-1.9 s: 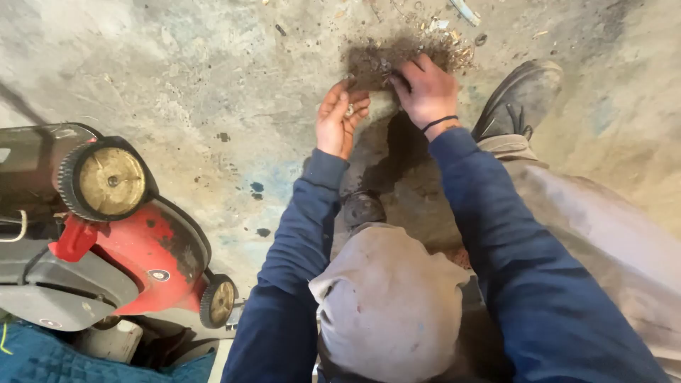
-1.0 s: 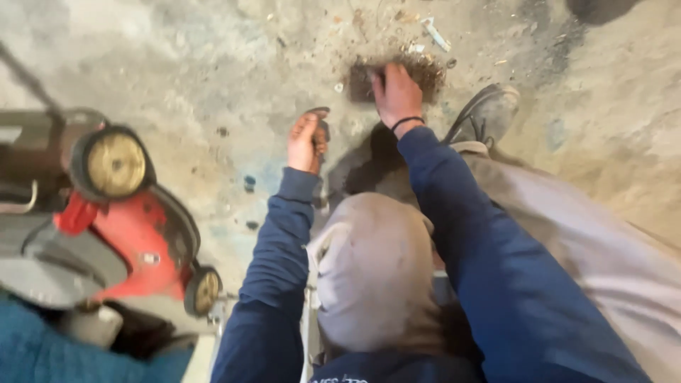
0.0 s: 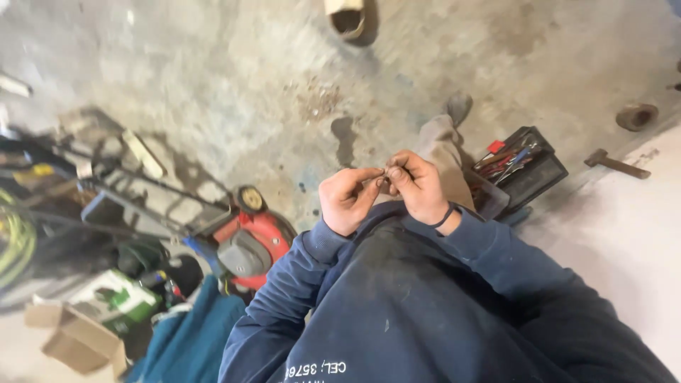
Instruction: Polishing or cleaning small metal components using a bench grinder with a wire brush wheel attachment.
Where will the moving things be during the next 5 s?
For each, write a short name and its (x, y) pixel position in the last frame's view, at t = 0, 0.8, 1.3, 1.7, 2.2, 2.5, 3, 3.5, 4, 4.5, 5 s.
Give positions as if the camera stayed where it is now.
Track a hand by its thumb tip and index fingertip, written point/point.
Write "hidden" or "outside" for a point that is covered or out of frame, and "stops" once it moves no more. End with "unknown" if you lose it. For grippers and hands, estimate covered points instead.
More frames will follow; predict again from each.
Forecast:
small metal bolt: (385, 172) (549, 209) outside outside outside outside outside outside outside outside outside
left hand: (378, 181)/(377, 171) (509, 191)/(505, 193) outside outside outside outside outside outside outside outside outside
right hand: (393, 171)/(391, 171) (557, 229)/(558, 224) outside outside outside outside outside outside outside outside outside

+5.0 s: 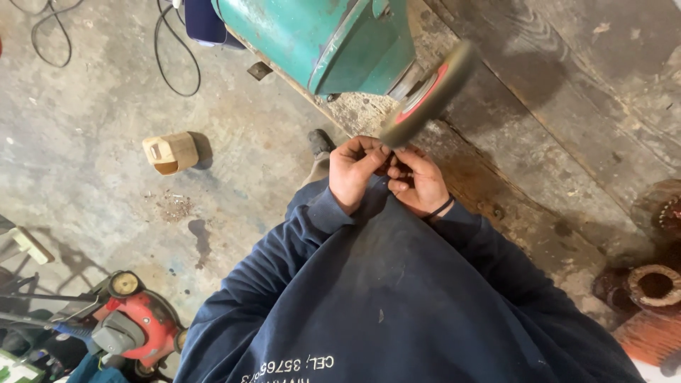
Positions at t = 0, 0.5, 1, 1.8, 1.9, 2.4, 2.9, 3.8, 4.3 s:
right hand: (403, 148)/(399, 155) (401, 157)/(395, 163) (402, 150)/(395, 158) (399, 161)/(395, 158) (401, 160)/(397, 161) (404, 151)/(398, 162) (400, 151)/(394, 157) (392, 158)/(387, 157) (393, 159)/(387, 159)

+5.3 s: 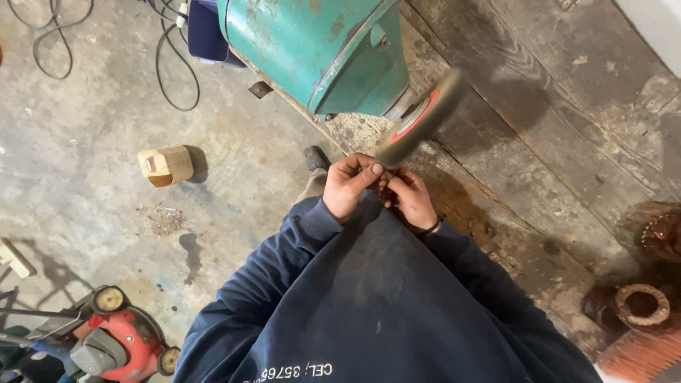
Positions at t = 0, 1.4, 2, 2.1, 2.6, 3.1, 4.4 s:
small metal bolt: (383, 167) (377, 161) (378, 163) (378, 165) (381, 169) (379, 174) (350, 225)
left hand: (376, 168)/(380, 170) (372, 156)/(376, 172) (371, 160)/(380, 176) (372, 164)/(379, 175) (375, 166)/(379, 172) (372, 175)/(375, 183) (344, 228)/(350, 223)
right hand: (390, 177)/(383, 176) (389, 176)/(379, 176) (390, 178)/(383, 178) (390, 179)/(383, 179) (389, 179)/(383, 178) (393, 176)/(387, 176) (369, 204)/(363, 199)

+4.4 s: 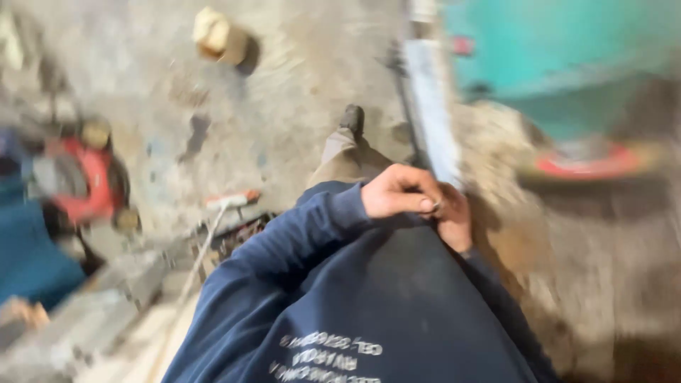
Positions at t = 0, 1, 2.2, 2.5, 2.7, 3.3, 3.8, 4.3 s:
small metal bolt: hidden hidden (499, 309) (523, 309) (524, 322) (493, 346) (427, 283) (430, 247)
left hand: (429, 205)/(436, 205) (274, 78)/(275, 83) (396, 259)/(401, 252) (439, 290)/(445, 284) (450, 298)/(455, 294) (483, 348)/(498, 341) (419, 286)/(419, 282) (421, 256)/(426, 247)
right hand: (433, 199)/(429, 191) (396, 252)/(400, 254) (497, 312)/(504, 309) (520, 318)/(531, 313) (520, 328)/(527, 325) (480, 339)/(546, 354) (423, 284)/(439, 280) (423, 251)/(416, 249)

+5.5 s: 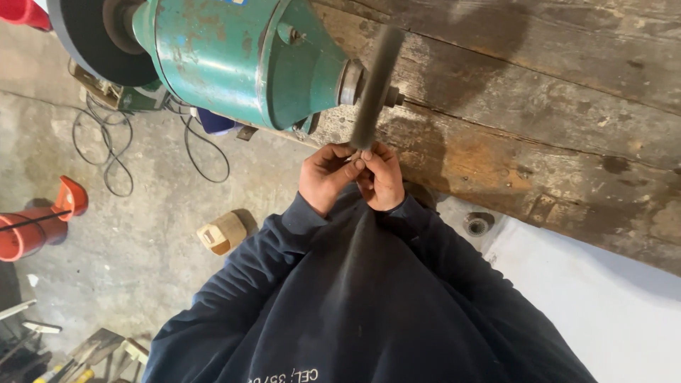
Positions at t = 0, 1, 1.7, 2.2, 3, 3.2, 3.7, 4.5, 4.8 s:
small metal bolt: (358, 155) (352, 177) (349, 160) (348, 153) (350, 159) (354, 157) (353, 154) stops
left hand: (357, 164)/(356, 153) (331, 200)/(337, 180) (337, 169)/(341, 162) (337, 155)/(342, 155) (343, 163)/(348, 163) (345, 162)/(351, 160) (343, 157)/(348, 153) stops
right hand: (368, 151)/(363, 151) (363, 183)/(360, 184) (363, 158)/(362, 163) (358, 149)/(364, 161) (359, 160)/(356, 154) (361, 159)/(357, 158) (365, 149)/(361, 157) (365, 147)/(362, 156) (366, 147)/(368, 159)

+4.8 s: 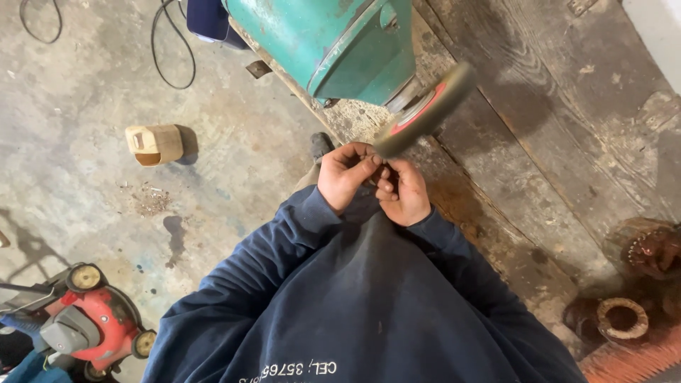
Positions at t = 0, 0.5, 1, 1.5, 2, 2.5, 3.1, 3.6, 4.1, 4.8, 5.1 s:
small metal bolt: (383, 160) (380, 169) (381, 167) (383, 162) (385, 168) (381, 227) (242, 292) hidden hidden hidden hidden
left hand: (374, 160)/(378, 157) (370, 172)/(373, 168) (373, 173)/(372, 168) (374, 165)/(375, 161) (375, 172)/(380, 168) (366, 247)/(377, 226) (239, 297)/(239, 288) (194, 189)/(195, 190) (232, 209)/(232, 210) (263, 238)/(261, 249) (329, 269)/(326, 269)
right hand: (393, 158)/(392, 171) (390, 168)/(384, 172) (390, 168)/(382, 169) (392, 161)/(388, 172) (395, 167)/(391, 178) (383, 225)/(388, 224) (250, 305)/(249, 310) (285, 293)/(292, 284) (297, 298)/(307, 291) (599, 311)/(612, 304) (624, 259)/(644, 253)

